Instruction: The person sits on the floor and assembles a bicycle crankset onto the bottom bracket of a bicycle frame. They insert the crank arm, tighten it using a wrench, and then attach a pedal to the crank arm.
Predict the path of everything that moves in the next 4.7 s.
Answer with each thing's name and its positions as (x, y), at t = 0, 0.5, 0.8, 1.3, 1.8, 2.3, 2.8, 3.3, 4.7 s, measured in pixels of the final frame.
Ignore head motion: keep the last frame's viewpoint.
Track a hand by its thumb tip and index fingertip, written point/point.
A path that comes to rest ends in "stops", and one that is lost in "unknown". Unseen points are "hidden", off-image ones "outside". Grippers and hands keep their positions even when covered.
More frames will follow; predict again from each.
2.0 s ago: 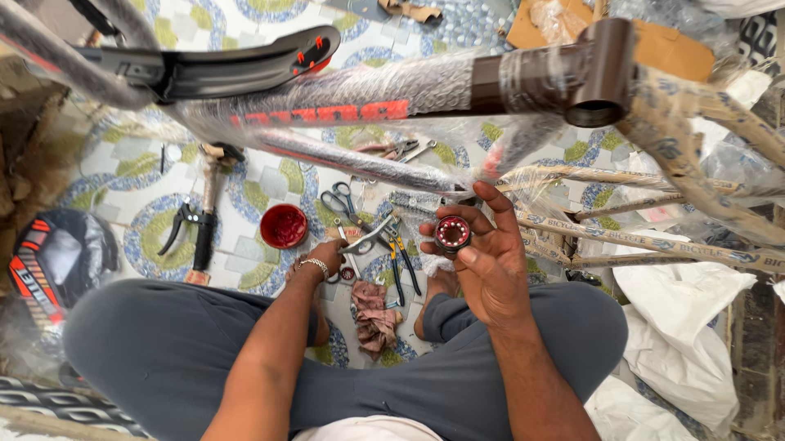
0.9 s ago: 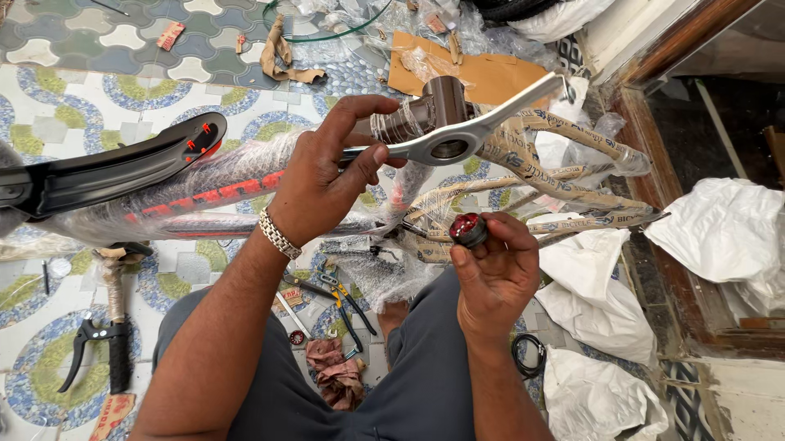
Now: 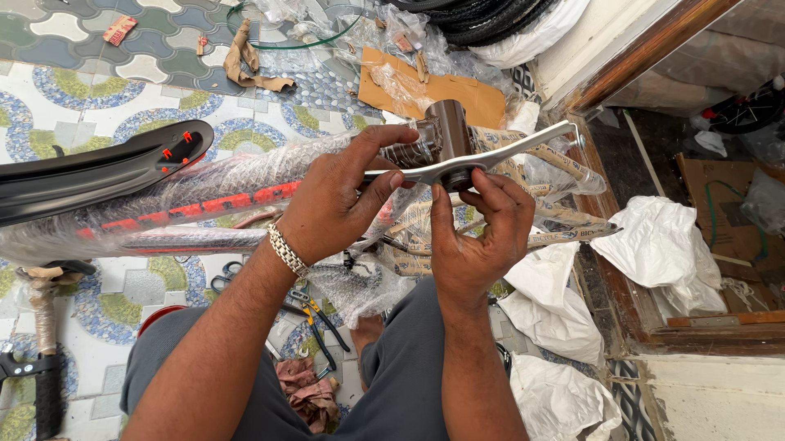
silver metal bracket with ring hole: (464, 163) (462, 160) (458, 161) (452, 156) (449, 158) (442, 158) (439, 159) (438, 161) (432, 161)
black bearing cup with red grease: (459, 179) (459, 176) (455, 178) (451, 174) (450, 174) (447, 173) (442, 174) (450, 176) (437, 177)
left hand: (403, 180)/(408, 133) (400, 180)/(406, 132) (401, 181)/(405, 131) (399, 179)/(401, 128) (395, 179)/(399, 128) (391, 178)/(393, 127) (389, 181)/(391, 130) stops
right hand: (438, 189)/(474, 175) (438, 185)/(478, 171) (437, 185)/(472, 169) (436, 187)/(466, 168) (435, 190)/(466, 170) (427, 181)/(461, 170) (422, 188)/(457, 167) (434, 179)/(466, 176) (428, 192)/(444, 171)

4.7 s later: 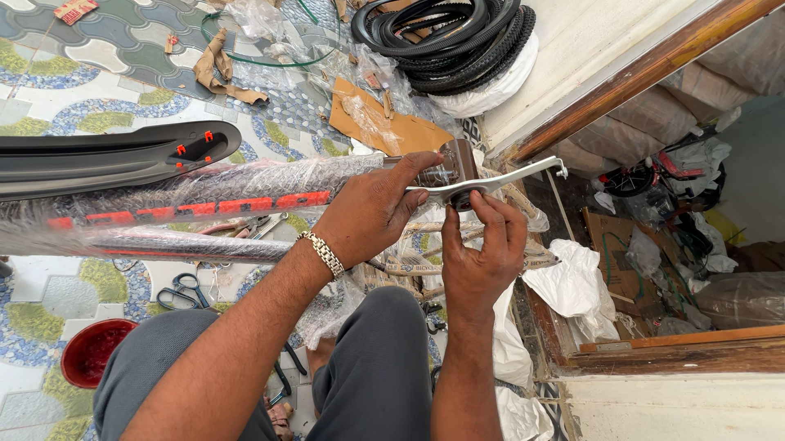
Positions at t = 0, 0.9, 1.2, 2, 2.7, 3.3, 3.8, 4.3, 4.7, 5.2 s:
left hand: (424, 198)/(434, 155) (426, 198)/(438, 154) (427, 199)/(438, 156) (425, 199)/(436, 156) (426, 199)/(437, 156) (426, 198)/(436, 156) (426, 196)/(437, 156) (435, 200)/(450, 173) (440, 203)/(445, 175) (440, 197)/(448, 167)

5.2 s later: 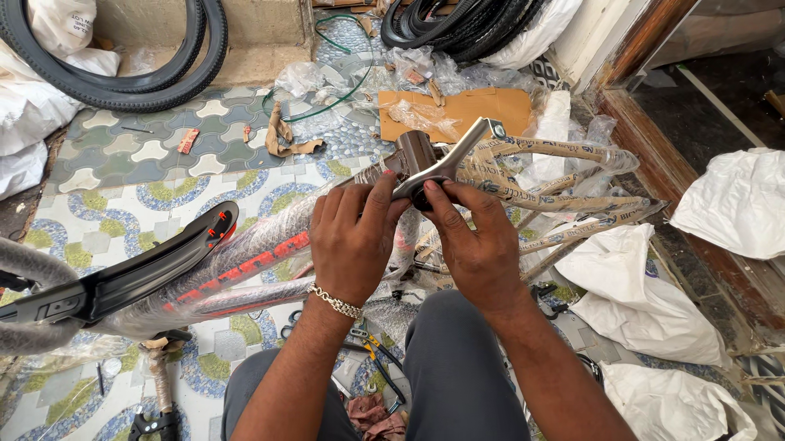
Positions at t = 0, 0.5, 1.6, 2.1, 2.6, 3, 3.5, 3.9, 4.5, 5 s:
silver metal bracket with ring hole: (437, 170) (435, 169) (431, 174) (429, 175) (426, 176) (404, 177) (390, 175) (392, 171) (396, 169) (410, 166)
black bearing cup with red grease: (426, 196) (426, 194) (422, 197) (420, 199) (427, 195) (418, 189) (418, 182) (416, 178) (406, 185) (407, 186)
left hand: (404, 202)/(390, 173) (409, 208)/(395, 180) (389, 200)/(388, 184) (390, 201)/(387, 185) (385, 208)/(380, 184) (372, 208)/(372, 190) (364, 202)/(367, 190) (366, 200)/(366, 180) (369, 197)/(365, 178) (373, 199)/(372, 175)
right hand: (429, 211)/(429, 183) (418, 214)/(434, 184) (412, 212)/(424, 188) (407, 214)/(430, 188) (421, 199)/(448, 188) (420, 191)/(442, 187) (419, 175)/(450, 175) (409, 178)/(438, 173) (396, 193)/(416, 177) (412, 197)/(400, 184)

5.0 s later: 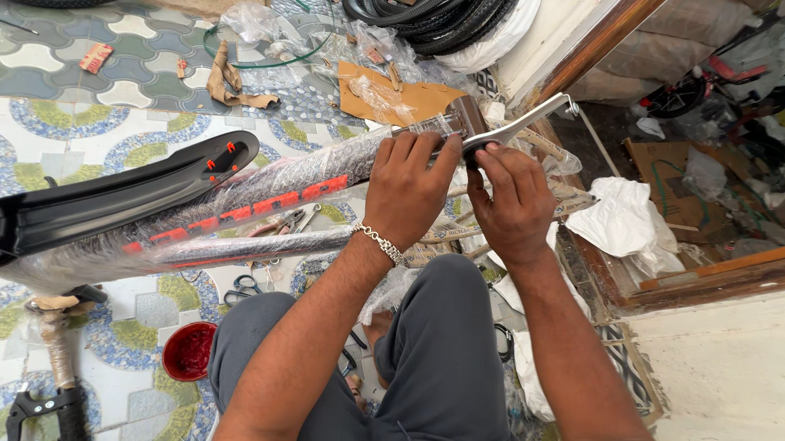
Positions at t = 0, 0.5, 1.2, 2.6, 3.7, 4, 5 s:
silver metal bracket with ring hole: (493, 136) (490, 135) (489, 140) (487, 140) (457, 129) (461, 128) (488, 148)
left hand: (443, 160)/(453, 137) (462, 174)/(456, 140) (465, 175)/(456, 140) (450, 169)/(453, 141) (454, 167)/(484, 148) (448, 174)/(479, 134) (432, 170)/(443, 133)
right hand: (474, 165)/(481, 150) (476, 175)/(469, 157) (477, 176)/(473, 153) (462, 162)/(484, 160) (441, 203)/(453, 181) (453, 195)/(467, 177) (469, 163)/(493, 167)

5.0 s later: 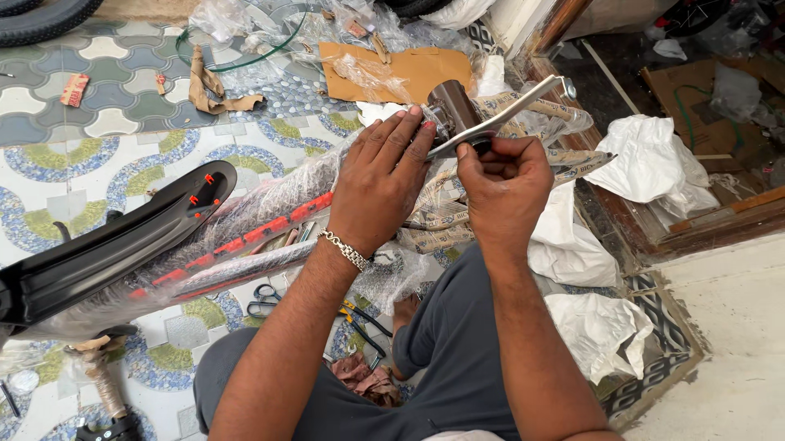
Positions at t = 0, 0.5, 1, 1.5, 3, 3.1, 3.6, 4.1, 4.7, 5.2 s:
silver metal bracket with ring hole: (481, 130) (474, 123) (468, 113) (460, 115) (456, 115) (457, 116) (464, 113) (468, 122) (469, 111) (454, 88)
black bearing cup with red grease: (478, 145) (477, 138) (467, 131) (456, 135) (455, 136) (455, 138) (471, 128) (465, 140) (467, 130) (466, 127)
left hand: (424, 162)/(429, 123) (419, 157)/(419, 119) (413, 154)/(421, 126) (410, 156)/(414, 123) (412, 154)/(412, 129) (411, 155)/(412, 129) (415, 154)/(415, 129) (412, 156)/(413, 132) (425, 149)/(419, 134) (403, 166)/(405, 129)
right hand: (463, 147)/(490, 146) (465, 139)/(465, 163) (464, 126)/(460, 160) (478, 118)/(454, 146) (463, 122)/(454, 157) (467, 119)/(455, 157) (457, 136)/(476, 131) (450, 155)/(479, 129) (451, 143)/(479, 125) (459, 148)/(484, 123)

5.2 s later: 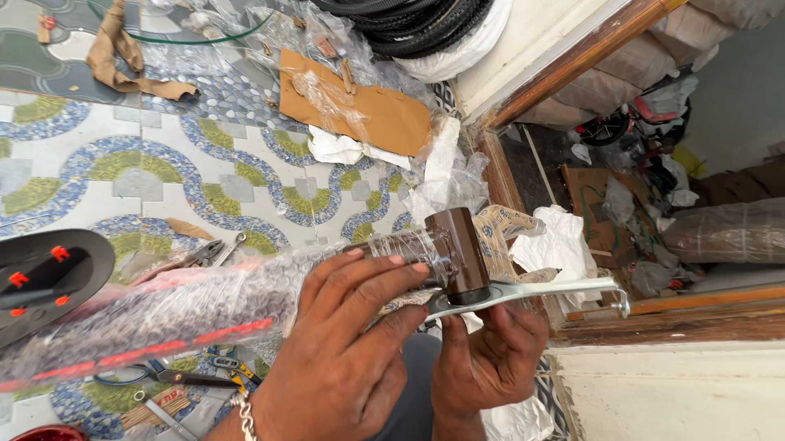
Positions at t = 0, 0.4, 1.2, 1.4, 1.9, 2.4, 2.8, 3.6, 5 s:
silver metal bracket with ring hole: (497, 294) (481, 277) (473, 265) (474, 264) (477, 266) (480, 274) (479, 277) (479, 283) (503, 303)
black bearing cup with red grease: (470, 298) (462, 300) (462, 290) (463, 289) (463, 289) (461, 288) (459, 288) (464, 291) (489, 316)
left hand: (395, 355)/(417, 315) (398, 330)/(404, 307) (393, 320)/(400, 291) (395, 318)/(400, 288) (395, 319)/(402, 291) (395, 319)/(405, 287) (390, 324)/(406, 286) (388, 331)/(408, 288) (399, 319)/(426, 292)
right hand: (453, 315)/(494, 308) (450, 314)/(491, 305) (448, 305)/(492, 293) (449, 306)/(484, 295) (448, 302)/(470, 296) (449, 302)/(489, 292) (442, 308)/(476, 296) (440, 298)/(468, 308) (454, 324)/(520, 321)

